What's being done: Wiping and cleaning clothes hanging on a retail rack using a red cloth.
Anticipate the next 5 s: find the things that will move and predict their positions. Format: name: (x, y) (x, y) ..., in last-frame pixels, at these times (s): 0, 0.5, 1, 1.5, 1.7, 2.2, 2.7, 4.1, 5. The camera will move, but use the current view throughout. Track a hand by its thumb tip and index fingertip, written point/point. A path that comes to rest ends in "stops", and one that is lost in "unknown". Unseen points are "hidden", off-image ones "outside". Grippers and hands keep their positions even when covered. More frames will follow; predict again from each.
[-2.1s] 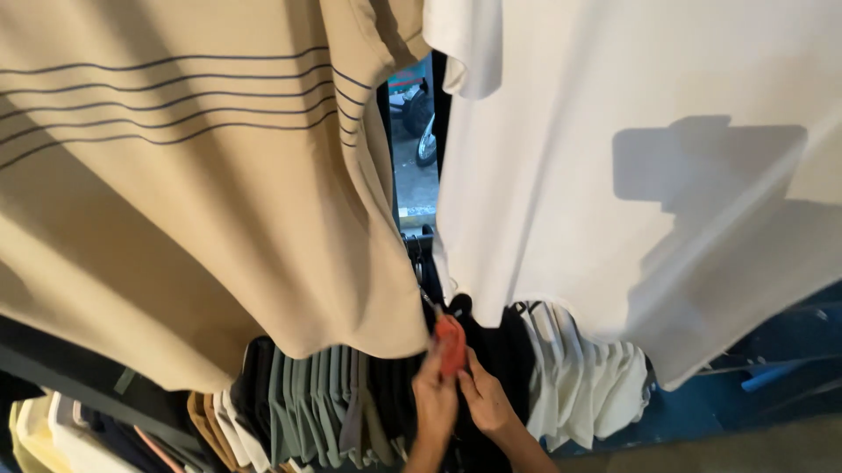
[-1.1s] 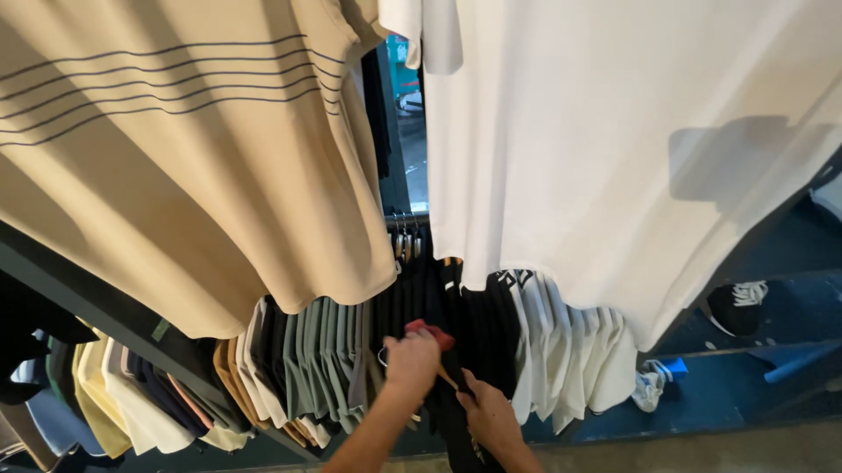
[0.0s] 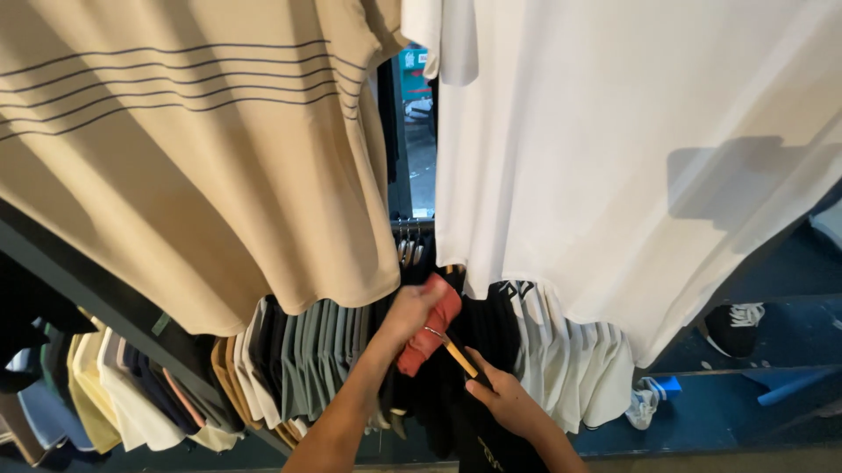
red cloth: (432, 323) (486, 333) (447, 327) (447, 343) (437, 337) (427, 268) (418, 274) (425, 307) (443, 300)
black shirt on wooden hanger: (480, 420) (472, 412) (469, 410) (463, 411) (456, 407) (437, 352) (432, 360) hidden hidden
left hand: (437, 284)/(442, 304) (476, 349)/(491, 345) (457, 344)/(459, 330) (440, 340)/(452, 343) (434, 335)/(443, 343) (431, 268)/(427, 275) (414, 258)/(409, 272) (413, 292)/(416, 288) (452, 313)/(450, 314)
right hand: (474, 388)/(468, 351) (472, 366)/(468, 355) (470, 384)/(464, 360) (460, 374)/(455, 352) (449, 366)/(446, 349) (434, 277)/(445, 266) (441, 303)/(456, 283) (457, 325)/(456, 319) (457, 355)/(463, 319)

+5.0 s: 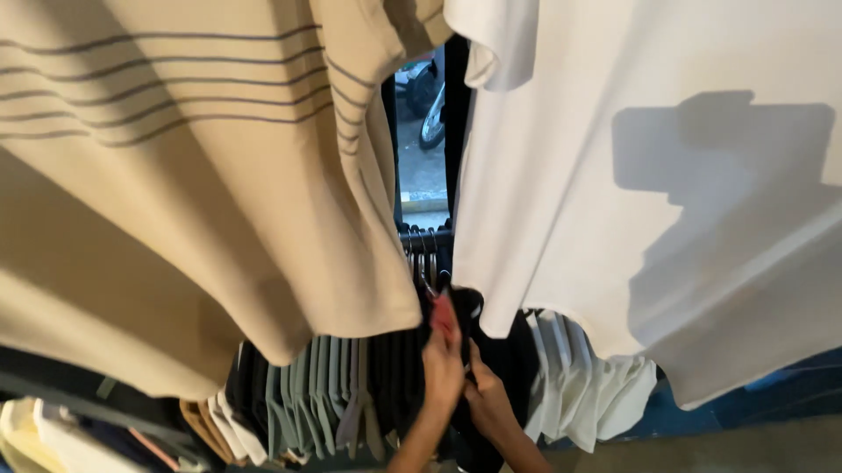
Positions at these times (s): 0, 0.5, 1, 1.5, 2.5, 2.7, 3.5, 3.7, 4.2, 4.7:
red cloth: (445, 319) (424, 327) (431, 313) (445, 320) (471, 335) (439, 344) (434, 341) (440, 341) (453, 334) (469, 325)
black white-trimmed polo on hanger: (470, 394) (461, 384) (465, 397) (480, 406) (480, 415) (479, 408) (482, 370) (478, 374) (470, 381) (479, 365)
left hand: (456, 336)/(453, 334) (435, 349)/(428, 317) (438, 329)/(418, 328) (447, 338)/(425, 333) (467, 365)/(474, 336) (438, 354)/(436, 343) (421, 337)/(426, 331) (424, 334)/(432, 329) (453, 322)/(442, 314) (471, 319)/(451, 319)
right hand: (466, 387)/(469, 343) (475, 391)/(474, 350) (479, 409)/(470, 365) (486, 402)/(475, 363) (475, 384)/(464, 363) (474, 373)/(462, 344) (471, 320)/(468, 310) (463, 317)/(465, 294) (468, 333)/(459, 311) (443, 250)/(453, 232)

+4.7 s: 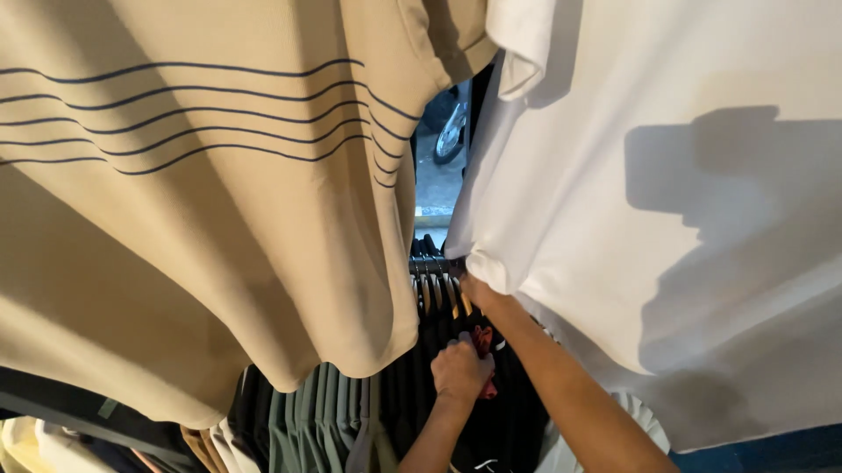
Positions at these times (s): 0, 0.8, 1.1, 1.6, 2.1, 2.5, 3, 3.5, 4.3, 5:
red cloth: (484, 357) (452, 338) (438, 353) (444, 382) (445, 363) (467, 371) (469, 412) outside outside outside
black white-trimmed polo on hanger: (495, 401) (477, 390) hidden hidden hidden hidden hidden hidden hidden hidden
black white-trimmed polo with tag: hidden hidden (461, 394) (479, 401) (492, 435) (502, 465) outside outside outside outside
left hand: (486, 351)/(465, 350) (453, 328)/(439, 321) (426, 335)/(419, 332) (426, 365)/(428, 359) (437, 357)/(438, 349) (490, 393)/(487, 380) (479, 433)/(477, 420) outside outside outside
right hand: (456, 276)/(467, 257) (464, 314)/(472, 295) (468, 321)/(470, 310) (471, 339)/(476, 331) (498, 412)/(511, 372) (505, 444)/(506, 405) outside/(499, 449) outside outside outside

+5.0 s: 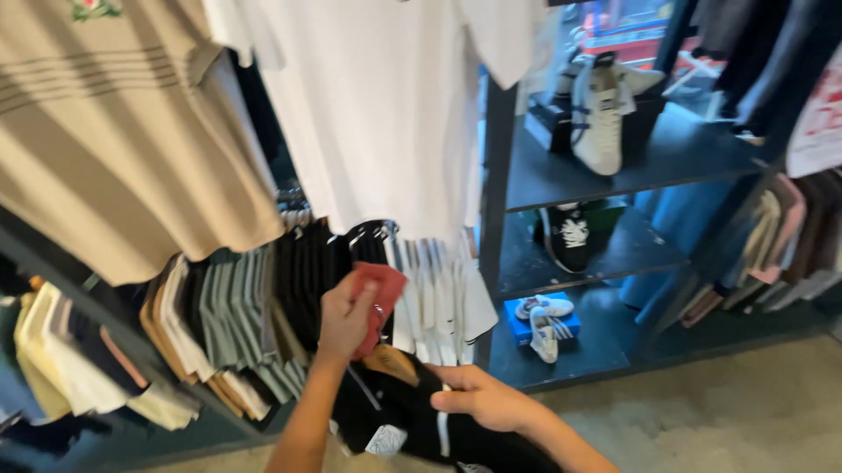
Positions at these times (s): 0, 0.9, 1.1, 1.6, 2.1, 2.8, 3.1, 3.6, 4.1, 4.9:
red cloth: (374, 302) (366, 348) (382, 360) (394, 335) (385, 338) (338, 340) (391, 335) (368, 327) (337, 304) (345, 333)
black white-trimmed polo with tag: (428, 427) (417, 443) (427, 449) (455, 449) (417, 442) (411, 443) (413, 446) (423, 436) (421, 432) (382, 379)
left hand: (367, 290)/(378, 284) (378, 378)/(373, 338) (398, 394)/(386, 368) (405, 361)/(393, 333) (384, 339)/(402, 345) (346, 348)/(349, 338) (387, 340)/(386, 321) (348, 300)/(369, 315) (333, 292)/(330, 295) (375, 329)/(365, 329)
right hand: (440, 403)/(412, 379) (410, 418)/(391, 382) (417, 409)/(399, 373) (435, 399)/(430, 360) (419, 420)/(410, 379) (421, 427)/(399, 393) (422, 439)/(406, 398) (430, 434)/(423, 391) (431, 420)/(419, 385) (373, 362)/(367, 359)

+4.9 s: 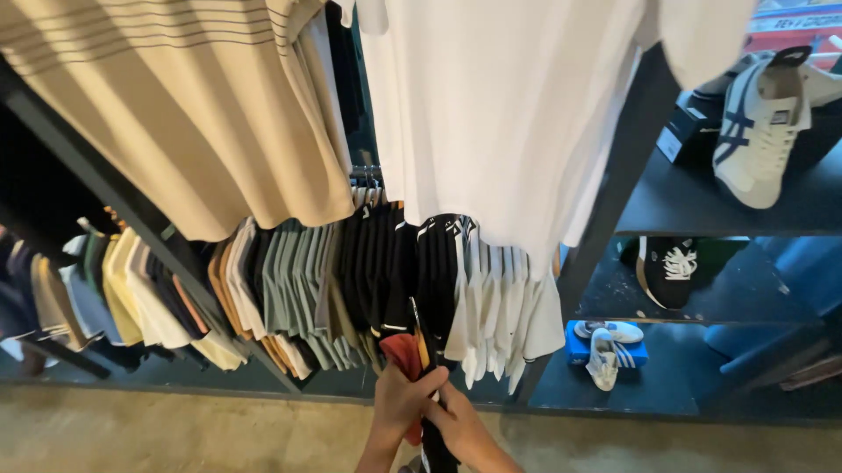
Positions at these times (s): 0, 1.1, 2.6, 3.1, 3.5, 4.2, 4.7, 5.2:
red cloth: (403, 365) (410, 268) (404, 256) (418, 273) (407, 271) (388, 290) (412, 249) (430, 286)
black white-trimmed polo with tag: (435, 427) (412, 295) hidden hidden hidden hidden hidden hidden
black white-trimmed polo with chest logo: hidden hidden hidden hidden (452, 285) (436, 277) (444, 297) (458, 309)
left hand: (438, 371)/(424, 362) (427, 279)/(415, 286) (407, 244)/(406, 253) (428, 285)/(417, 292) (412, 286)/(402, 288) (390, 277)/(390, 287) (413, 259)/(411, 242) (433, 299)/(434, 285)
right hand: (427, 402)/(421, 392) (407, 230)/(401, 229) (442, 259)/(440, 254) (425, 252)/(430, 246) (418, 256)/(423, 240) (432, 255)/(438, 241) (450, 287)/(457, 273) (469, 290)/(471, 265)

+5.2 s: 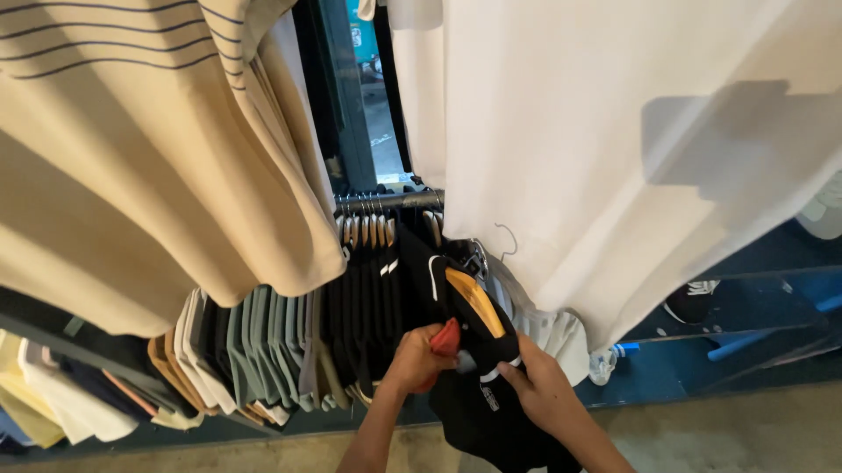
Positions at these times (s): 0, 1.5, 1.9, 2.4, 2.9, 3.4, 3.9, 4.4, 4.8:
red cloth: (442, 348) (537, 391) (490, 387) (511, 391) (515, 405) (451, 377) (455, 328) (452, 364) (451, 392)
black white-trimmed polo with chest logo: (489, 388) outside outside outside (514, 468) outside outside outside (470, 467)
left hand: (449, 366)/(446, 346) (521, 402)/(520, 385) (484, 405)/(483, 380) (520, 415)/(526, 395) (496, 429)/(508, 400) (468, 385)/(461, 381) (432, 311)/(445, 314) (450, 386)/(443, 361) (438, 414)/(446, 398)
right hand: (506, 371)/(501, 333) (532, 439)/(522, 418) outside/(529, 409) (544, 460)/(524, 401) (507, 418)/(502, 407) (505, 437)/(492, 393) outside/(508, 420) (505, 454)/(492, 406) (475, 446)/(472, 406)

